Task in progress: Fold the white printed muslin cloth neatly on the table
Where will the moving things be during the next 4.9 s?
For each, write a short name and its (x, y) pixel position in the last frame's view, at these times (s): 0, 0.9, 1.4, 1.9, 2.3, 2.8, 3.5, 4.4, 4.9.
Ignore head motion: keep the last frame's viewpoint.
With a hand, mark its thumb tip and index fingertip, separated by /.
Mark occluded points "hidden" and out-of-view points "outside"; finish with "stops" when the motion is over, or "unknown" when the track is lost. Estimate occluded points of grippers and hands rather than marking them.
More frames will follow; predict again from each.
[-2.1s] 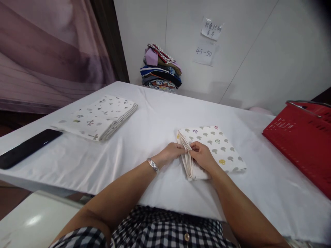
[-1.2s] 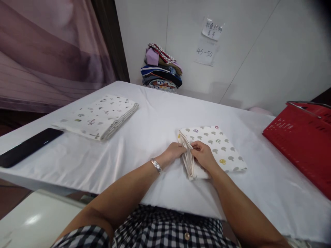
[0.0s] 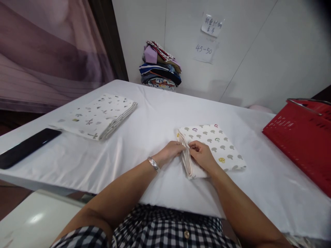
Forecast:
right hand: (190, 150)/(187, 147) (189, 150)/(189, 147) (190, 148)/(190, 149) (190, 147)/(190, 148) (191, 146)/(190, 148) (189, 153)/(187, 149) (190, 151)/(188, 150) (191, 139)/(186, 132) (179, 136)/(178, 129)

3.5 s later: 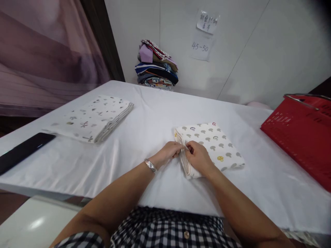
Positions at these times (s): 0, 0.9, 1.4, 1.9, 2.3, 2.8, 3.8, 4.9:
folded white mushroom-print muslin cloth: (207, 148) (206, 148) (205, 148) (200, 147) (198, 147) (199, 147) (196, 145) (201, 146)
left hand: (185, 147)/(179, 152) (183, 147)/(179, 152) (182, 146)/(178, 151) (182, 145)/(178, 150) (175, 140)/(173, 144) (175, 140)/(173, 142) (175, 139)/(172, 138) (186, 148)/(183, 142)
right hand: (188, 151)/(185, 150) (188, 139)/(183, 132) (177, 136)/(175, 129) (212, 136)/(215, 128) (219, 147)/(223, 143) (180, 137)/(176, 128) (185, 129)/(185, 121) (231, 166)/(233, 154)

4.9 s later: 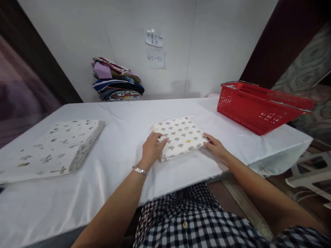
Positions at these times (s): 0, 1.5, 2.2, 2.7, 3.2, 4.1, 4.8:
folded white mushroom-print muslin cloth: (179, 136) (181, 137) (189, 132) stops
left hand: (167, 141)/(163, 138) (168, 140)/(168, 134) (169, 147)/(169, 143) (174, 139)/(173, 138) (175, 141)/(174, 139) (181, 144)/(174, 135) (185, 150)/(176, 138)
right hand: (204, 143)/(203, 134) (198, 144)/(193, 134) (211, 137)/(204, 135) (188, 135)/(183, 131) (171, 123)/(170, 120) stops

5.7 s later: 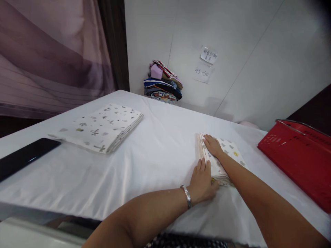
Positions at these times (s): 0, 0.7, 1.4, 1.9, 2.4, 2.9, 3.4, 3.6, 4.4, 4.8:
folded white mushroom-print muslin cloth: (219, 158) (218, 158) (221, 158) (221, 157) (222, 160) (237, 169) (235, 167) (216, 156) (203, 148) (204, 147)
left hand: (220, 183)/(209, 161) (217, 183)/(210, 161) (215, 181)/(209, 161) (212, 168)/(207, 157) (210, 167)/(204, 154) (205, 163)/(207, 152) (199, 152)/(204, 149) (185, 152)/(187, 147) (195, 163)/(198, 158) (197, 162)/(198, 158)
right hand: (204, 140)/(203, 136) (205, 138)/(203, 135) (203, 139)/(200, 135) (231, 167)/(226, 160) (244, 171)/(243, 160) (254, 179)/(248, 171) (238, 196)/(232, 181) (225, 181)/(219, 169) (221, 170)/(216, 162) (224, 168)/(216, 161)

